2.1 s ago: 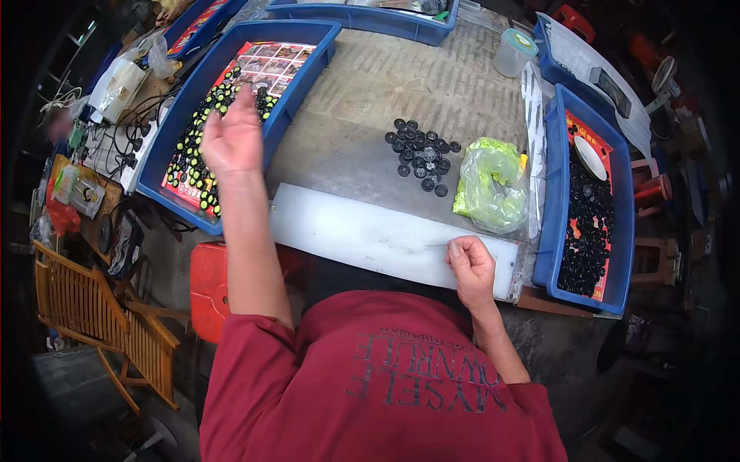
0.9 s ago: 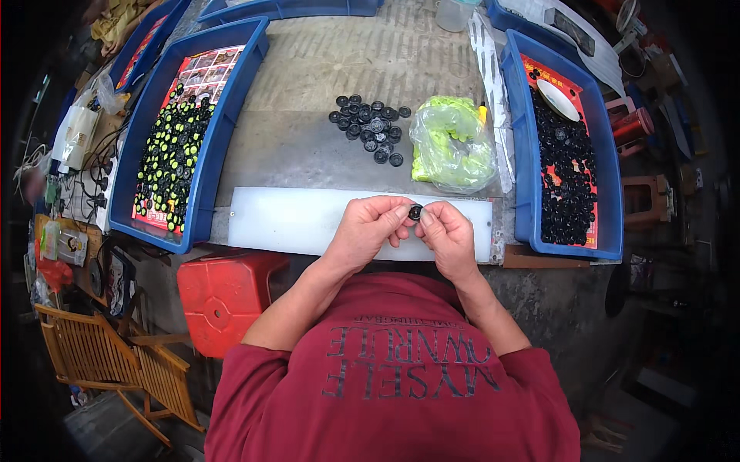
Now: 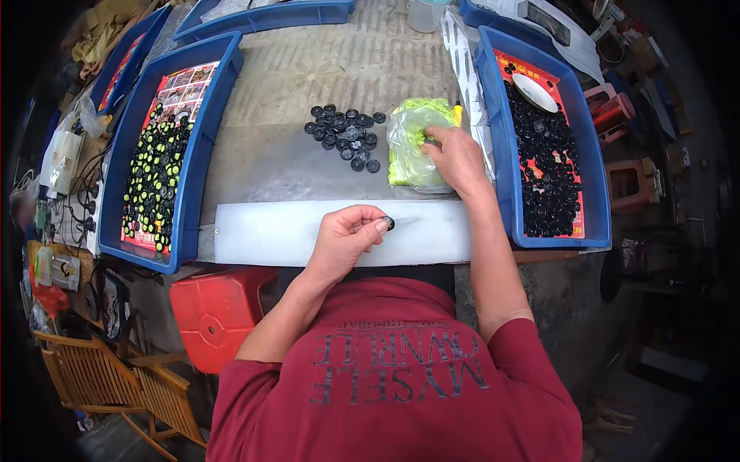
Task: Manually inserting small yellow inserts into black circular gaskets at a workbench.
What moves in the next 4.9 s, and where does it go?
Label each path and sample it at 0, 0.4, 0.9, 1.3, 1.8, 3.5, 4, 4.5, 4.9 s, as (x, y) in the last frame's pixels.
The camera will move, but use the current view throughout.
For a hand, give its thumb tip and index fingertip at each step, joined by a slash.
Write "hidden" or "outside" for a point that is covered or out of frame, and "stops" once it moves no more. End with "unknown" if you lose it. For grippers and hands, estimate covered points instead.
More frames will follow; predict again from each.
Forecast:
small yellow insert: hidden hidden hidden (440, 136) (407, 208) (397, 218) stops
right hand: (430, 144)/(431, 135) (430, 145)/(432, 138) (434, 145)/(435, 139) (444, 142)/(444, 139) (418, 203)/(411, 211) (407, 216)/(406, 220) stops

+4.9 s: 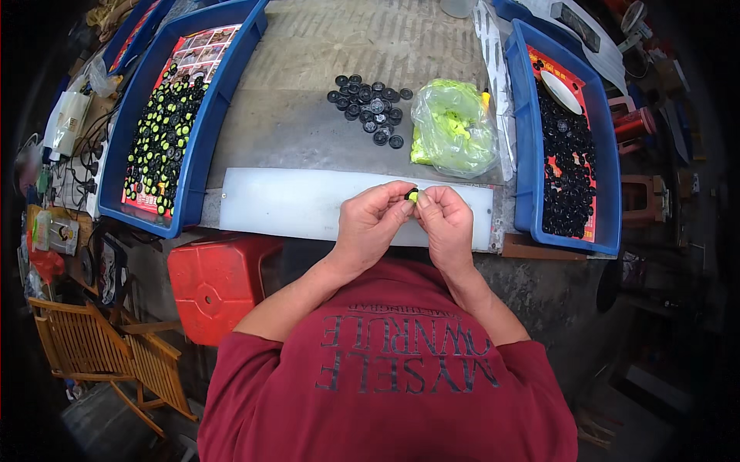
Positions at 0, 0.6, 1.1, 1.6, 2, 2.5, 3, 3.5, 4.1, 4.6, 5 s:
black circular gasket: (413, 195) (410, 194) (408, 194) (410, 200) (412, 205) (410, 199) (408, 194) (228, 113) hidden hidden hidden
small yellow insert: (413, 196) (408, 196) (409, 196) (410, 201) (412, 205) (410, 199) (408, 195) (228, 112) hidden hidden hidden
black circular gasket: hidden hidden hidden hidden hidden hidden hidden hidden (383, 135) (392, 166) (412, 195)
left hand: (408, 206)/(412, 186) (405, 204)/(408, 188) (404, 199)/(411, 183) (409, 209)/(416, 191) (412, 212)/(420, 199) (412, 206)/(418, 191) (401, 193)/(411, 184) (221, 119)/(228, 110) (383, 139)/(378, 126) (385, 164)/(389, 156) (407, 191)/(415, 183)
right hand: (424, 196)/(420, 201) (417, 196)/(422, 206) (421, 197)/(419, 201) (419, 204)/(416, 206) (418, 209)/(420, 209) (419, 204)/(418, 205) (419, 198)/(413, 200) (416, 202)/(415, 206) (415, 203)/(414, 207) (417, 198)/(414, 200) (423, 197)/(418, 199)

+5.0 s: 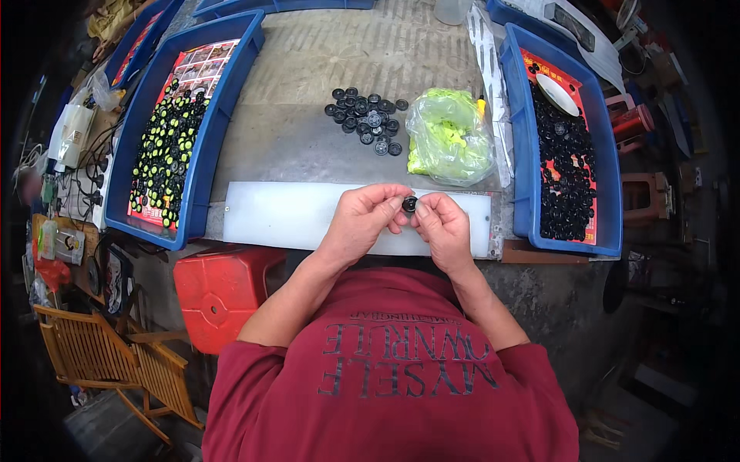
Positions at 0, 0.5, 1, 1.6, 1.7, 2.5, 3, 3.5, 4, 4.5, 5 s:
small yellow insert: hidden hidden hidden (467, 139) (466, 137) (429, 194) (417, 200) (421, 199) (416, 202) stops
right hand: (421, 207)/(416, 209) (470, 147)/(466, 147) (456, 133)/(457, 129) (469, 143)/(468, 145) (470, 141)/(471, 143) (434, 191)/(430, 197) (427, 201)/(421, 201) (429, 200)/(426, 202) (424, 202)/(423, 205) stops

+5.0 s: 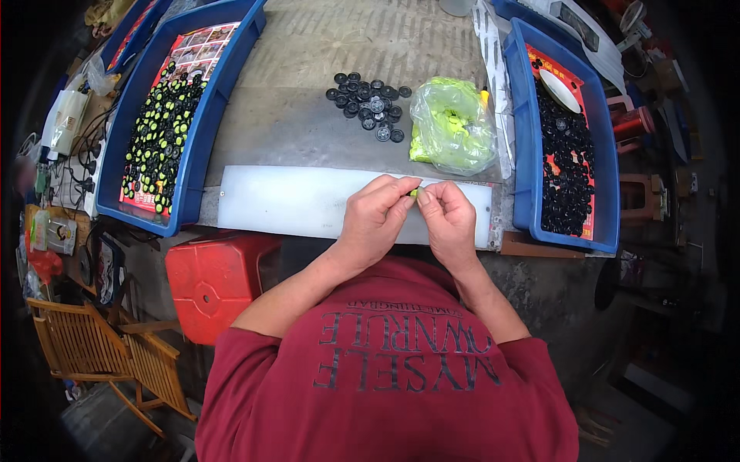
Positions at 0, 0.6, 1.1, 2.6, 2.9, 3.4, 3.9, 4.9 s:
black circular gasket: (414, 192) (411, 191) (411, 192) (278, 115) hidden hidden hidden hidden
small yellow insert: (414, 193) (410, 192) (411, 194) (277, 116) hidden hidden hidden hidden
black circular gasket: (369, 124) (369, 124) (369, 124) (369, 124) (369, 124) (369, 125) (381, 136) (410, 188)
left hand: (410, 198)/(418, 180) (405, 197)/(415, 182) (408, 201)/(416, 181) (273, 125)/(273, 111) (146, 106)/(162, 83) (363, 130)/(368, 121) (373, 135)/(374, 128) (404, 194)/(408, 184)
right hand: (422, 192)/(424, 199) (419, 191)/(430, 199) (420, 198)/(420, 197) (423, 198)/(421, 199) (420, 198)/(417, 198) (418, 199)/(418, 200) (420, 199)/(418, 199) (464, 152)/(458, 154)

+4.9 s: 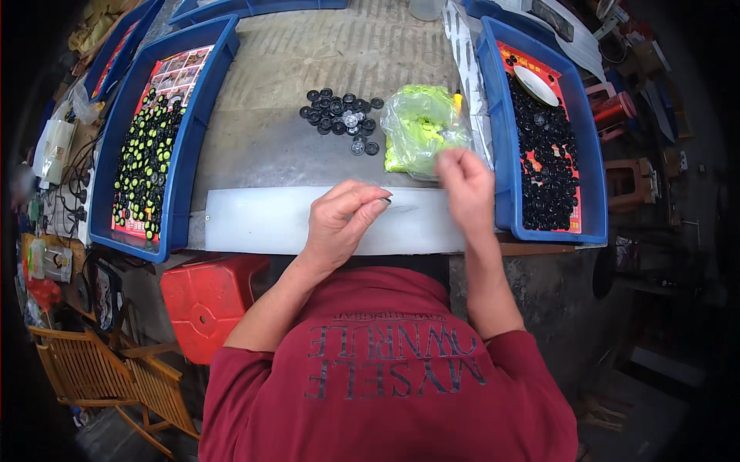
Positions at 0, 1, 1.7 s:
small yellow insert: hidden (443, 138) (406, 201)
right hand: (441, 159)/(435, 161) (449, 138)/(446, 146) (414, 190)/(407, 203)

